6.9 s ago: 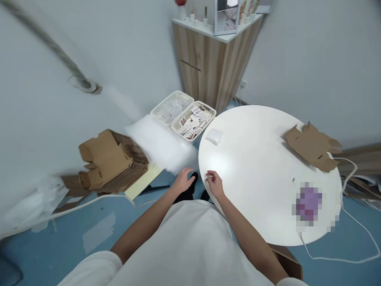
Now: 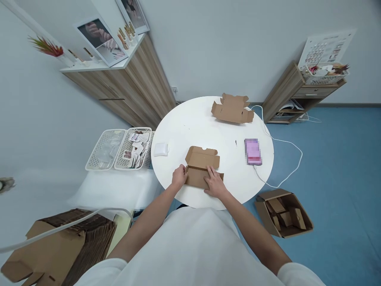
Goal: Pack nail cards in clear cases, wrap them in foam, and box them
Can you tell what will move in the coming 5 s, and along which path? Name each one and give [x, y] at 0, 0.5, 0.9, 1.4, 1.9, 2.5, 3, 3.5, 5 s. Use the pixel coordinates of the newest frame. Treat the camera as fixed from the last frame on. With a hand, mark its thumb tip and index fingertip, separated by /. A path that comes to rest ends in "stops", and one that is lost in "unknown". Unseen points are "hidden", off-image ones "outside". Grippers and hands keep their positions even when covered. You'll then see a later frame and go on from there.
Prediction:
brown cardboard mailer box: [201, 168] [198, 169] [199, 169] [196, 168] [199, 169] [205, 167] [207, 164] [206, 165] [197, 159]
left hand: [185, 173]/[186, 171] [185, 191]/[189, 165] [185, 190]/[189, 164] [186, 195]/[189, 165] [186, 197]/[189, 166] [196, 191]/[196, 164] [198, 186]/[196, 160] [201, 191]/[193, 161] [163, 157]/[161, 152]
right hand: [205, 191]/[205, 181] [203, 190]/[202, 181] [213, 185]/[221, 176] [202, 185]/[207, 177] [211, 182]/[212, 184] [216, 177]/[219, 176] [214, 186]/[219, 170] [213, 190]/[223, 168] [168, 155]/[172, 153]

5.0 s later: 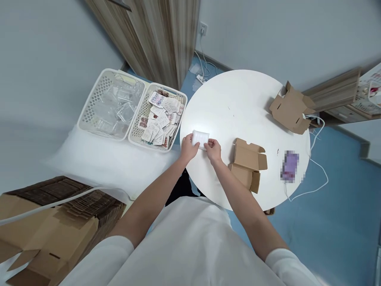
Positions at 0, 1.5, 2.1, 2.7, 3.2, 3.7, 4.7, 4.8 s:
white foam-wrapped packet: [200, 139] [265, 193] [267, 202] stops
brown cardboard mailer box: [246, 165] [244, 168] [244, 168] [242, 174] [239, 175] stops
left hand: [198, 143]/[194, 135] [237, 189]/[240, 181] [240, 198]/[243, 182] [237, 193]/[242, 181] [227, 171]/[224, 164] [225, 175]/[228, 163] stops
right hand: [206, 144]/[208, 141] [251, 186]/[248, 181] [268, 168]/[264, 164] [264, 177]/[260, 172] [263, 179]/[259, 172] [262, 178]/[257, 173] [258, 184]/[256, 174] [259, 183]/[256, 174]

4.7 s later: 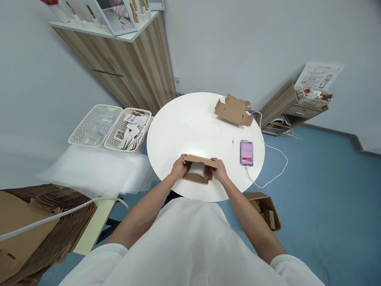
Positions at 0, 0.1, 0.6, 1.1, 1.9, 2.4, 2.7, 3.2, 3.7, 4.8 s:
brown cardboard mailer box: [199, 168] [199, 168] [200, 166] [200, 166] [203, 166] [204, 158] stops
left hand: [185, 165]/[188, 156] [184, 164]/[187, 157] [186, 164]/[189, 155] [187, 168]/[191, 155] [193, 169]/[190, 155] [195, 160]/[190, 147] [196, 158]/[193, 149] [196, 158]/[193, 153] [196, 158]/[194, 151] [197, 158]/[196, 149]
right hand: [214, 169]/[210, 161] [215, 168]/[211, 160] [215, 168]/[210, 158] [215, 174]/[212, 159] [215, 167]/[214, 158] [216, 155]/[214, 159] [219, 152]/[218, 157] [219, 155]/[215, 155] [219, 156]/[214, 155] [221, 162]/[218, 154]

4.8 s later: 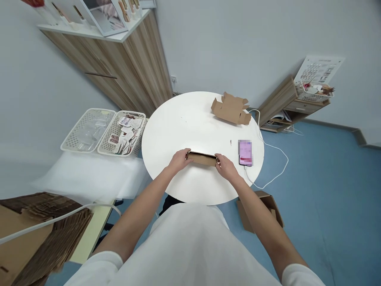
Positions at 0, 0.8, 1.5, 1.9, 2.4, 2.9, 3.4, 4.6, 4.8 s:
brown cardboard mailer box: [202, 159] [203, 159] [205, 159] [206, 158] [207, 158] [205, 156] [204, 153] [199, 160] [199, 171]
left hand: [193, 160]/[192, 151] [193, 160]/[192, 154] [195, 159]/[193, 155] [195, 161]/[193, 156] [196, 160]/[194, 155] [193, 159]/[191, 153] [191, 156]/[191, 150] [188, 165]/[186, 158] [189, 176]/[186, 166]
right hand: [218, 165]/[215, 156] [219, 165]/[217, 157] [221, 164]/[220, 161] [222, 160]/[223, 158] [223, 160]/[222, 154] [220, 158]/[218, 153] [219, 155]/[216, 149] [212, 169]/[213, 168] [210, 179]/[215, 175]

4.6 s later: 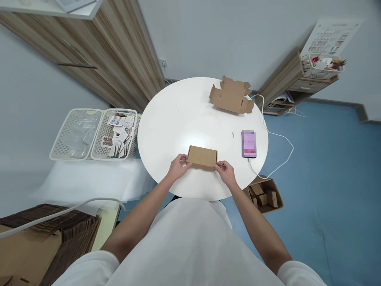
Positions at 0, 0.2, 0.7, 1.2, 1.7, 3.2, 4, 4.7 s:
brown cardboard mailer box: [202, 157] [202, 168] [204, 171] [263, 191] [334, 236] hidden hidden hidden
left hand: [191, 164]/[187, 157] [193, 174]/[188, 165] [194, 177]/[190, 168] [251, 196]/[248, 183] [314, 235]/[313, 214] [204, 175]/[202, 166] [186, 167]/[183, 160] [112, 165]/[111, 159]
right hand: [216, 166]/[217, 164] [214, 176]/[218, 170] [216, 181]/[219, 175] [271, 208]/[274, 203] [326, 251]/[338, 258] [238, 157]/[245, 151] [215, 160]/[214, 153] [149, 165]/[148, 157]

